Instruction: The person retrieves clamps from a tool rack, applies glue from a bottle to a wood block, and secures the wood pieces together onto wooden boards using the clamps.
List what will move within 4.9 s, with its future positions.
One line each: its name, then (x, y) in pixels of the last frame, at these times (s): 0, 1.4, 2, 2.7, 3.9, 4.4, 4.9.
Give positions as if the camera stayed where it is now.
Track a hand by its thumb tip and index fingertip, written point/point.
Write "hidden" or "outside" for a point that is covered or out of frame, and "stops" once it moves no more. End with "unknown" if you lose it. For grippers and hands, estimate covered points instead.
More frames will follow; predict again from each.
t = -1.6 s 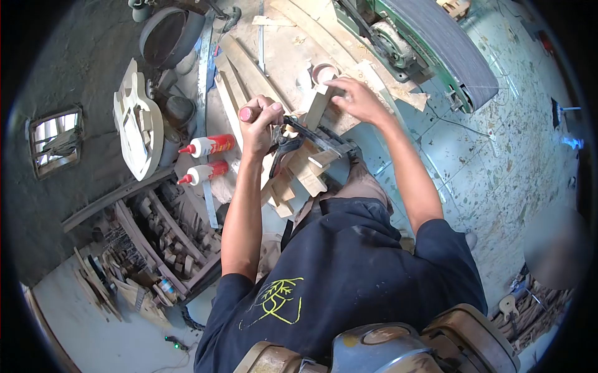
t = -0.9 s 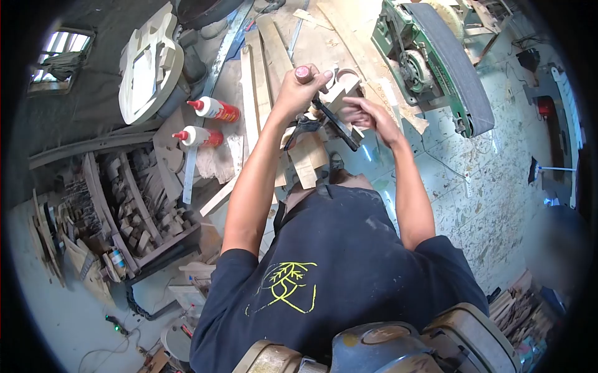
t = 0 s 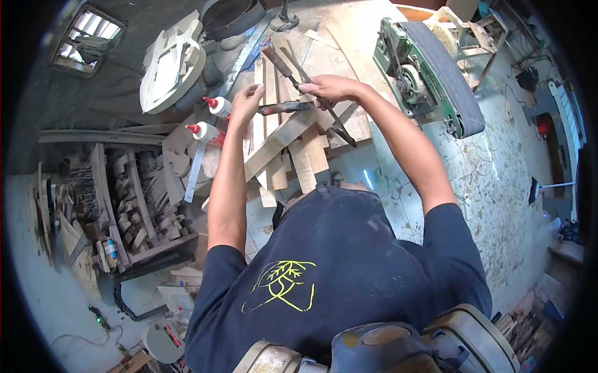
metal bar clamp with red wooden handle: (320, 100) (317, 94) (309, 87) (312, 91) (309, 86) (312, 90) (321, 104)
long wooden board with glued blocks: (280, 139) (285, 131) (276, 135) (263, 145) (281, 130) (282, 129) (279, 135)
left hand: (262, 85)/(259, 88) (284, 87)/(271, 84) (262, 87)/(259, 97) (253, 88)/(260, 97) (257, 82)/(260, 89) (254, 90)/(259, 97) (279, 69)/(272, 63)
right hand: (300, 87)/(307, 95) (298, 80)/(304, 87) (298, 81)/(303, 89) (306, 89)/(305, 92) (305, 86)/(303, 90) (308, 90)/(307, 93) (334, 117)/(326, 103)

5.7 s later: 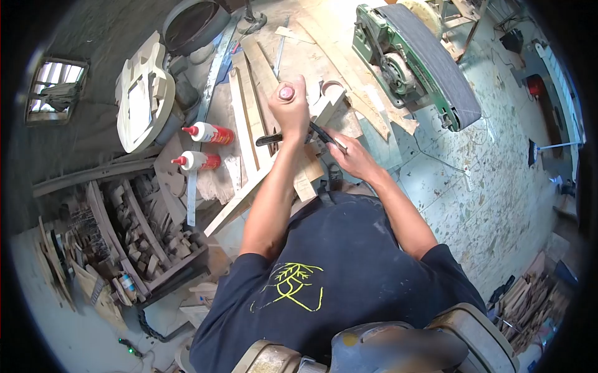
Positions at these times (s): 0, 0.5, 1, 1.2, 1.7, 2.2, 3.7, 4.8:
black and orange spring clamp: (271, 139) (272, 139) (272, 139) (296, 138) stops
long wooden board with glued blocks: (267, 166) (268, 166) (267, 167) (283, 152) (275, 162) (274, 161) (277, 158) (278, 158)
left hand: (299, 80)/(301, 96) (299, 78)/(300, 95) (301, 76)/(301, 93) (299, 80)/(297, 96) (233, 126)/(232, 107) (267, 168)/(272, 153) (281, 162)/(280, 150) (284, 164)/(280, 150)

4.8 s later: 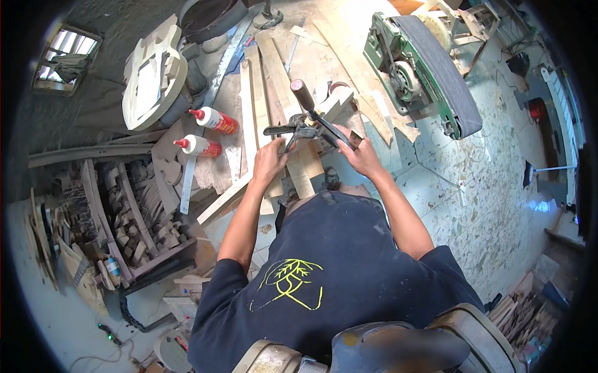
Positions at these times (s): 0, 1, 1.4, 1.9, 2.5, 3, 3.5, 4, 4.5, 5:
left hand: (287, 156)/(284, 142) (316, 126)/(319, 106) (312, 119)/(317, 98) (324, 80)/(313, 95) (331, 95)/(311, 98) (330, 87)/(314, 98) (330, 86)/(317, 101) (322, 81)/(313, 97) (321, 92)/(305, 98) (317, 88)/(307, 95)

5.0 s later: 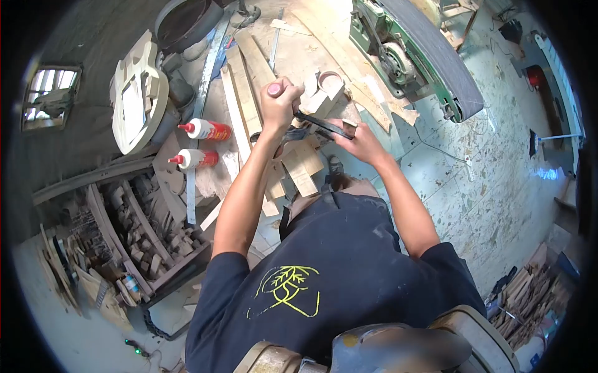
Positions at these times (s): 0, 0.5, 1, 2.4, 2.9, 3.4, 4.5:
black and orange spring clamp: (293, 134) (300, 127) (304, 120) (295, 130) (260, 133) (293, 133) (292, 132)
long wooden board with glued blocks: (280, 149) (297, 137) (302, 129) (254, 162) (262, 157) (274, 147) (271, 144)
left hand: (300, 88)/(290, 97) (297, 88)/(286, 97) (299, 92)/(286, 100) (299, 86)/(289, 101) (296, 83)/(292, 100) (303, 96)/(289, 105) (309, 98)/(289, 103)
right hand: (335, 136)/(332, 123) (343, 142)/(345, 134) (358, 148)/(348, 132) (313, 115)/(306, 108) (314, 115)/(305, 108) stops

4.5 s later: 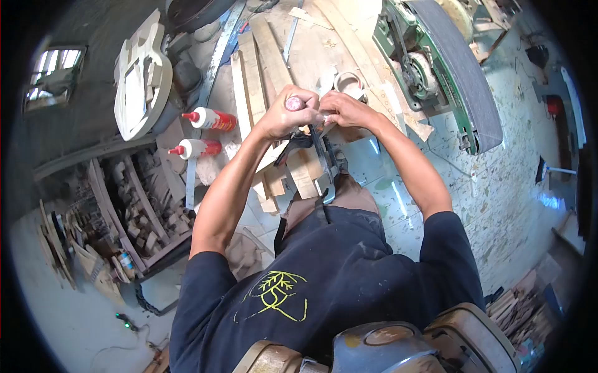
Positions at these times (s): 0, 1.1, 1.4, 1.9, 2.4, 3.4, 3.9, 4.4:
metal bar clamp with red wooden handle: (320, 146) (334, 173) (334, 175) (307, 150) (243, 177) (206, 195) (187, 212) (185, 219)
black and orange spring clamp: (298, 142) (312, 158) (312, 159) (275, 138) (229, 159) (214, 168) (202, 174) (204, 174)
long wooden board with glued blocks: (275, 152) (276, 165) (275, 166) (251, 180) (229, 209) (226, 218) (223, 224) (230, 225)
left hand: (321, 114)/(298, 116) (243, 188)/(239, 174) (242, 188)/(239, 176) (232, 208)/(227, 192) (209, 223)/(212, 210) (211, 219)/(216, 214) (213, 224)/(216, 220) (220, 223)/(228, 218)
right hand: (327, 124)/(321, 114) (328, 193)/(329, 176) (329, 190)/(328, 175) (328, 137)/(301, 149) (249, 165)/(246, 176) (210, 191)/(209, 189) (191, 206)/(195, 208) (183, 215)/(192, 213)

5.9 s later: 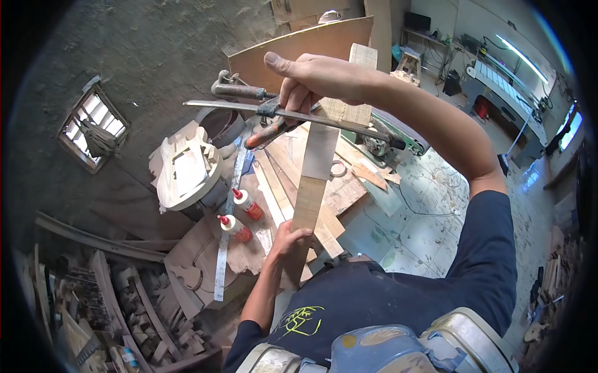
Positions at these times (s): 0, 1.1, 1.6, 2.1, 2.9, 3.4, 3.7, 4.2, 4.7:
metal bar clamp with red wooden handle: (280, 112) (283, 151) (304, 190) (313, 212) (300, 193) (327, 194) (320, 211) (327, 219) (331, 221)
black and orange spring clamp: (268, 133) (288, 102) (305, 139) (276, 166) (263, 189) (310, 211) (315, 222) (321, 225) (322, 226)
long wooden board with glued blocks: (316, 173) (331, 113) (346, 134) (310, 148) (270, 164) (292, 199) (301, 206) (307, 205) (310, 203)
left hand: (310, 230)/(311, 227) (354, 202)/(352, 196) (213, 192)/(225, 192) (230, 127)/(250, 126) (218, 176)/(230, 166) (279, 234)/(283, 219) (292, 244)/(292, 232) (295, 242)/(297, 232) (299, 240)/(308, 239)
right hand: (266, 57)/(287, 110) (328, 145)/(325, 140) (354, 159)/(351, 156) (317, 158)/(309, 150) (272, 157)/(276, 163) (291, 190)/(297, 189) (297, 205)/(307, 199) (297, 197)/(299, 190) (335, 213)/(334, 211)

